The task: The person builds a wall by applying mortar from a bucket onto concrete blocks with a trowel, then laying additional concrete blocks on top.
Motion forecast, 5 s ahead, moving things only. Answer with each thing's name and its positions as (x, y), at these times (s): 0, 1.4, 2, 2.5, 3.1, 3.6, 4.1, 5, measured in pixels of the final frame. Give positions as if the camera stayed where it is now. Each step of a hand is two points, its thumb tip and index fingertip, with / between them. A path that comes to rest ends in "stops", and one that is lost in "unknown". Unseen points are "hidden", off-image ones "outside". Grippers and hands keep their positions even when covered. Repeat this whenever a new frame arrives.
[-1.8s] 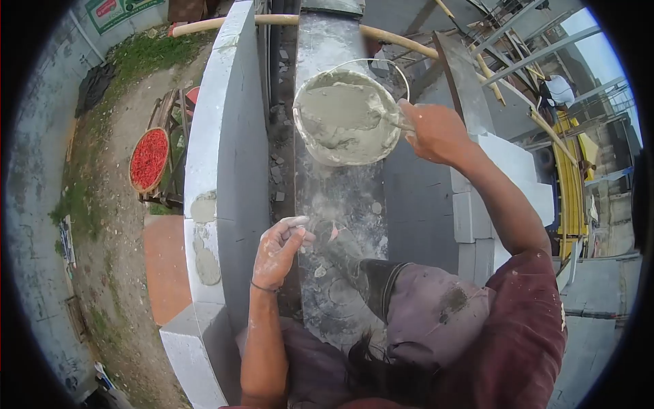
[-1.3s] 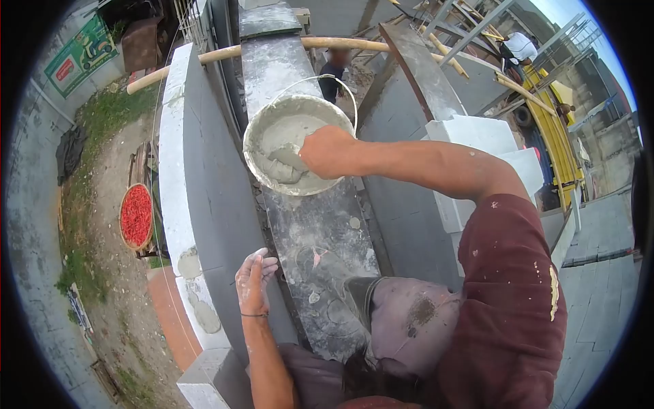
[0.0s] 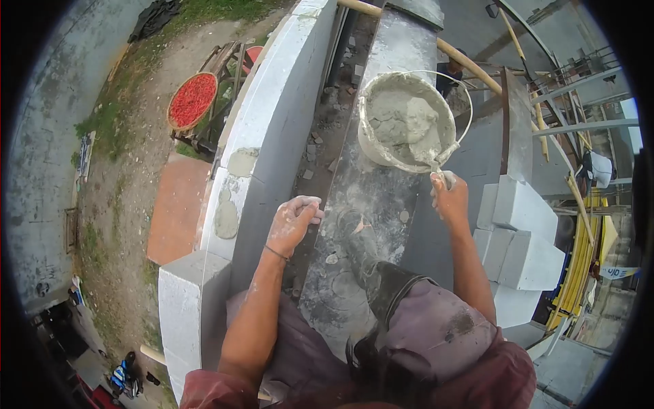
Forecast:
mortar-covered trowel with wooden handle: (427, 146) (286, 61) (300, 51) (296, 86) (306, 113) (282, 109) (286, 105) (282, 116)
left hand: (311, 202)/(315, 199) (310, 188)/(306, 186) (316, 188)/(311, 187) (320, 214)/(314, 206) (303, 207)/(301, 201) (311, 215)/(307, 209) (311, 227)/(308, 222) (311, 235)/(307, 226)
right hand: (432, 174)/(434, 180) (321, 53)/(304, 45) (337, 53)/(331, 43) (298, 121)/(313, 110) (318, 155)/(327, 141) (299, 123)/(299, 139) (308, 119)/(317, 122) (312, 135)/(315, 122)

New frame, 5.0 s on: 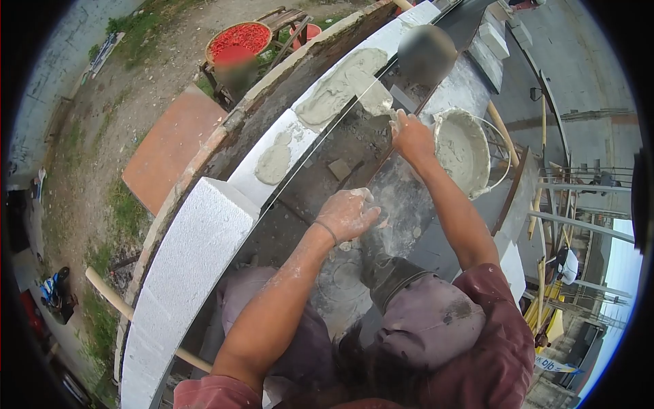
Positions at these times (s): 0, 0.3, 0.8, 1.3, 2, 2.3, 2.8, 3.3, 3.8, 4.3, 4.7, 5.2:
mortar-covered trowel with wooden handle: (376, 97) (359, 121) (346, 138) (308, 163) (301, 163) (338, 192) (328, 150) (390, 52) (319, 122) (278, 188) (316, 195) (288, 172)
left hand: (376, 211)/(367, 202) (375, 211)/(366, 201) (375, 223)/(366, 211) (378, 261)/(367, 251) (381, 286)/(369, 274) (378, 287)/(367, 273) (387, 289)/(383, 281) (386, 268)/(379, 261) (389, 266)/(378, 260) (383, 284)/(372, 272) (377, 284)/(366, 272) (377, 282)/(367, 266)
right hand: (395, 126)/(401, 117) (382, 153)/(391, 146) (381, 159)/(389, 150) (346, 184)/(352, 173) (328, 199)/(331, 181) (361, 227)/(366, 209) (317, 173)/(321, 177) (414, 77)/(421, 64) (361, 135)/(362, 127) (324, 217)/(318, 193) (366, 221)/(356, 198) (339, 193)/(328, 174)

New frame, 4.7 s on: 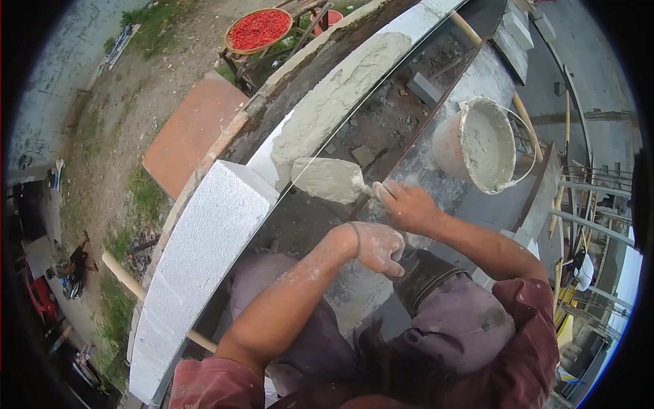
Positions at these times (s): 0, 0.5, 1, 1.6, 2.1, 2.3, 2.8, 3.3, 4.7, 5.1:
mortar-covered trowel with wooden handle: (338, 181) (309, 156) (315, 120) (325, 150) (417, 45) (424, 36) (420, 25) (440, 45) (516, 119) (498, 137)
left hand: (396, 276)/(386, 262) (397, 273)/(387, 257) (398, 271)/(389, 254) (398, 278)/(390, 259) (397, 261)/(386, 243) (395, 254)/(382, 237) (395, 236)/(384, 222) (405, 243)/(394, 226) (410, 242)/(397, 231) (420, 256)/(408, 245)
right hand: (388, 209)/(379, 185) (362, 179)/(350, 159) (362, 146)/(359, 134) (374, 175)/(366, 155) (434, 69)/(435, 68) (436, 59)/(439, 60) (428, 42)/(434, 46) (453, 61)/(459, 72) (542, 151)/(544, 142) (517, 161)/(515, 157)

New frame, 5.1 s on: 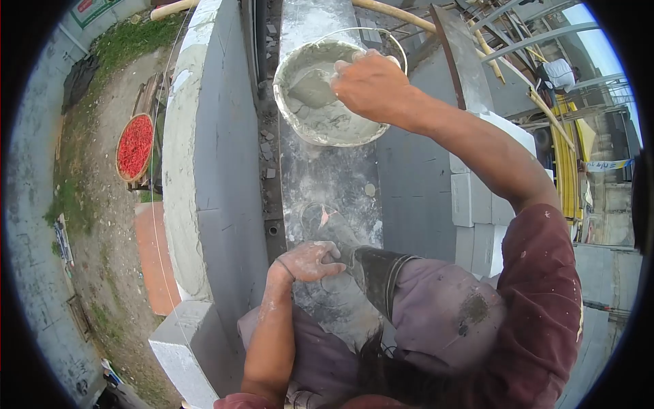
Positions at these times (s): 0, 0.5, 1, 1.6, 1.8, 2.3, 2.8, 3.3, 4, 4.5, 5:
mortar-covered trowel with wooden handle: (316, 89) (353, 103) (369, 97) (245, 232) (208, 286) (207, 299) (211, 331) (228, 337) (224, 282) (218, 321) (239, 304)
left hand: (344, 268)/(333, 259) (338, 272)/(330, 259) (337, 279)/(325, 265) (345, 291)/(343, 292) (338, 290)/(335, 292) (349, 283)/(347, 285) (351, 284)/(344, 285) (357, 294)/(353, 296) (360, 311)/(359, 305) (354, 307)/(356, 300) (354, 306)/(357, 299)
right hand: (363, 87)/(357, 86) (390, 139)/(387, 125) (379, 139)/(381, 125) (295, 241)/(284, 222) (252, 280)/(240, 266) (260, 311)/(243, 298) (268, 349)/(242, 336) (284, 367)/(259, 346) (263, 284)/(259, 273) (233, 307)/(248, 309) (264, 289)/(277, 287)

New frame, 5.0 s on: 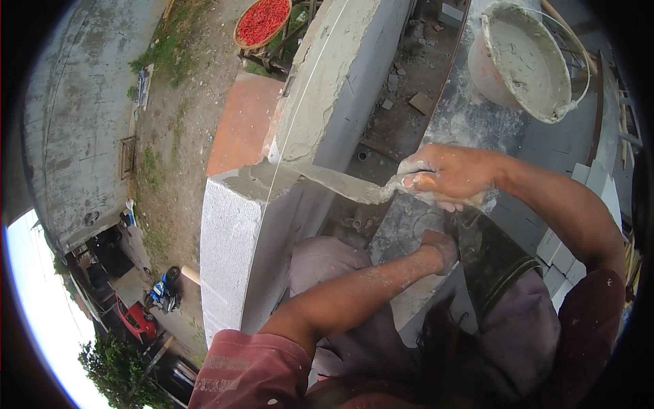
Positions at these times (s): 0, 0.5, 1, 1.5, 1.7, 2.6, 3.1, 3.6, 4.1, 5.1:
mortar-covered trowel with wooden handle: (360, 190) (296, 153) (238, 173) (307, 178) (312, 200) (318, 179) (289, 143) (270, 72) (340, 76) outside
left hand: (438, 265)/(442, 260) (437, 258)/(441, 254) (438, 258)/(441, 252) (439, 259)/(444, 254) (441, 263)/(446, 254) (437, 261)/(440, 258) (438, 261)/(443, 254) (439, 260)/(443, 254) (440, 259)/(443, 254) (434, 251)/(442, 246)
right hand: (409, 188)/(413, 196) (319, 131)/(330, 148) (271, 155)/(281, 165) (341, 162)/(352, 179) (361, 190)/(366, 197) (345, 167)/(355, 185) (337, 138)/(344, 124) (313, 87)/(313, 83) (389, 91)/(393, 82) outside

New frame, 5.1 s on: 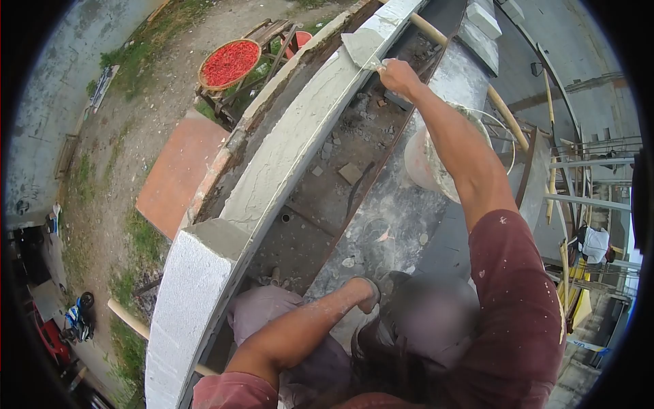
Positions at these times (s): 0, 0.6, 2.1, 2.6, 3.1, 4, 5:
mortar-covered trowel with wooden handle: (364, 53) (370, 113) (324, 198) (462, 188) (443, 254) (483, 191) (498, 208)
left hand: (361, 308)/(368, 305) (362, 304)/(370, 299) (366, 302)/(364, 296) (373, 303)/(369, 295) (372, 303)/(370, 298) (389, 268)/(387, 267) (500, 289)/(487, 297)
right hand: (379, 69)/(384, 73) (380, 137)/(385, 140) (348, 242)/(354, 224) (452, 229)/(466, 220) (430, 294)/(447, 279) (498, 207)/(482, 208) (520, 288)/(528, 282)

